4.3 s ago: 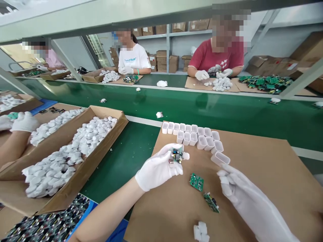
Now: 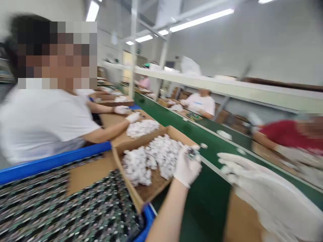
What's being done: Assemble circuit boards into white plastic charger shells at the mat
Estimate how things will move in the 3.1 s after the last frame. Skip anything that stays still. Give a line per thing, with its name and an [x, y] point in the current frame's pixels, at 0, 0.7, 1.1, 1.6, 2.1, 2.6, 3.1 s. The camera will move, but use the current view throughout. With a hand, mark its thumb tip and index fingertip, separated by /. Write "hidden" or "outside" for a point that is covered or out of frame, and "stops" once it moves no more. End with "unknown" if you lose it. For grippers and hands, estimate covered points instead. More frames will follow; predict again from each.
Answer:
green circuit board with USB port: [191, 154] outside outside outside outside outside outside
left hand: [188, 142]/[196, 145] outside outside outside outside outside outside
right hand: [223, 167]/[216, 155] outside outside unknown

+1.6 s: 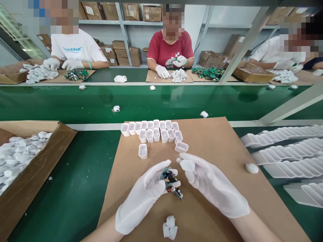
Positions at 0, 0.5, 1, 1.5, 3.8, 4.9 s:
green circuit board with USB port: [169, 179] [173, 189] [167, 187] [185, 190] [175, 202] [168, 199]
white putty pad: [188, 165] [178, 186] [172, 189] [191, 187] [174, 201] [176, 206]
left hand: [165, 179]/[169, 162] [174, 192]/[178, 172] [173, 198]/[173, 175] [174, 196]/[171, 186] [179, 204]/[181, 202] [176, 206]/[179, 213]
right hand: [203, 166]/[183, 155] [184, 193]/[179, 186] [183, 194]/[172, 188] [187, 190]/[187, 184] [173, 204]/[173, 202] [179, 207]/[172, 193]

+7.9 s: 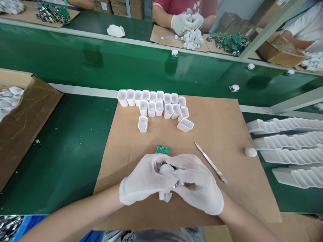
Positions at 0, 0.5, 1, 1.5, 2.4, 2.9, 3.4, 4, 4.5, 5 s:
green circuit board with USB port: [171, 176] [177, 174] [180, 171] [183, 175] [176, 162] [182, 173] [178, 175] [178, 182] [177, 187] [176, 176]
white putty pad: [168, 172] [175, 172] [178, 168] [180, 171] [179, 163] [181, 173] [175, 173] [175, 179] [176, 183] [174, 174]
left hand: [180, 176]/[179, 178] [176, 169]/[179, 178] [173, 158]/[183, 175] [175, 166]/[189, 166] [179, 162]/[180, 152] [177, 168]/[185, 160] [170, 156]/[172, 179] [174, 163]/[180, 181] [180, 165]/[177, 188] [174, 157]/[176, 178]
right hand: [166, 180]/[169, 191] [176, 175]/[177, 161] [178, 174]/[175, 154] [176, 180]/[174, 152] [177, 164]/[174, 149] [179, 180]/[178, 161] [172, 181]/[168, 186] [178, 199]/[180, 172] [178, 187]/[182, 180] [167, 187]/[173, 169]

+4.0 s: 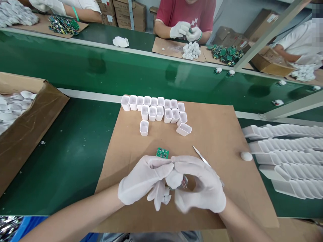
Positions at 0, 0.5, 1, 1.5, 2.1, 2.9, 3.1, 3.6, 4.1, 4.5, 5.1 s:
green circuit board with USB port: [177, 180] [176, 186] [175, 176] [177, 181] [175, 173] [173, 177] [173, 176] [172, 178] [174, 177] [176, 176] [175, 172]
white putty pad: [174, 178] [175, 182] [173, 174] [176, 178] [173, 172] [171, 177] [171, 175] [173, 176] [175, 176] [179, 175] [177, 169]
left hand: [173, 163]/[179, 181] [179, 165]/[176, 188] [174, 158]/[175, 178] [176, 168]/[178, 185] [176, 163]/[174, 164] [178, 166]/[178, 179] [176, 160]/[174, 180] [169, 161]/[178, 184] [172, 166]/[185, 166] [175, 169]/[185, 176] [175, 164]/[183, 161]
right hand: [177, 197]/[179, 170] [177, 184]/[181, 179] [167, 186]/[173, 169] [171, 193]/[174, 171] [170, 181]/[177, 164] [167, 186]/[165, 186] [169, 183]/[167, 179] unknown

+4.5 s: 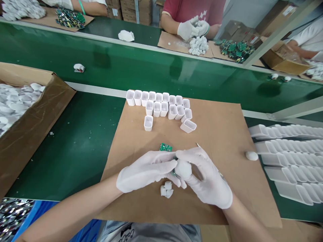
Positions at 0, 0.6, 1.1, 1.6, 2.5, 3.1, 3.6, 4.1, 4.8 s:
green circuit board with USB port: [181, 169] [179, 166] [182, 161] [183, 169] [184, 168] [205, 146] [204, 146] [205, 146] [192, 177]
white putty pad: [183, 169] [181, 163] [183, 155] [183, 163] [180, 164] [208, 141] [206, 140] [206, 140] [195, 178]
white plastic charger shell: [148, 123] [148, 123] [148, 123] [148, 123] [148, 123] [148, 123] [148, 123] [149, 124] [175, 166]
left hand: [180, 163]/[189, 171] [179, 158]/[187, 156] [178, 161]/[180, 147] [172, 149]/[178, 141] [184, 170]/[185, 160] [174, 156]/[175, 147] [177, 174]/[173, 167] [152, 129]/[155, 122] [173, 169]/[182, 151]
right hand: [182, 171]/[182, 153] [178, 171]/[181, 148] [186, 165]/[192, 145] [183, 170]/[188, 149] [176, 168]/[181, 155] [208, 147]/[214, 137] [214, 144]/[210, 136] [216, 142]/[209, 136] [195, 192]/[213, 176]

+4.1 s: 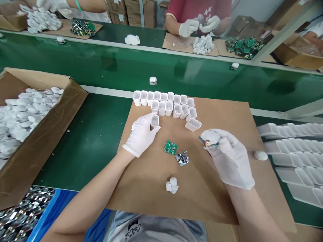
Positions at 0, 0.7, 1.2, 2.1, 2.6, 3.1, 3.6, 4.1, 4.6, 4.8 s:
green circuit board with USB port: [208, 142] [195, 170] [192, 165] [187, 165] [185, 165] [191, 167] [186, 166] [185, 165] [182, 165] [179, 169]
white putty pad: [210, 136] [198, 171] [189, 164] [185, 167] [182, 167] [191, 169] [183, 167] [183, 167] [179, 164] [177, 164]
white plastic charger shell: [154, 122] [179, 161] [179, 161] [168, 152] [167, 150] [176, 163] [177, 166] stops
left hand: [157, 126]/[160, 120] [177, 164]/[186, 147] [176, 162]/[186, 147] [185, 159]/[178, 152] [185, 161]/[177, 154] [186, 175]/[182, 158] [181, 169]/[184, 165] [179, 171]/[182, 164] [188, 175]/[182, 162] [185, 181]/[179, 164]
right hand: [219, 137]/[212, 133] [199, 185]/[215, 168] [195, 171]/[192, 162] [187, 173]/[191, 157] [184, 174]/[186, 158] [200, 177]/[205, 160] [189, 172]/[185, 159] [189, 173]/[186, 160] [183, 192]/[180, 157] [183, 199]/[177, 161]

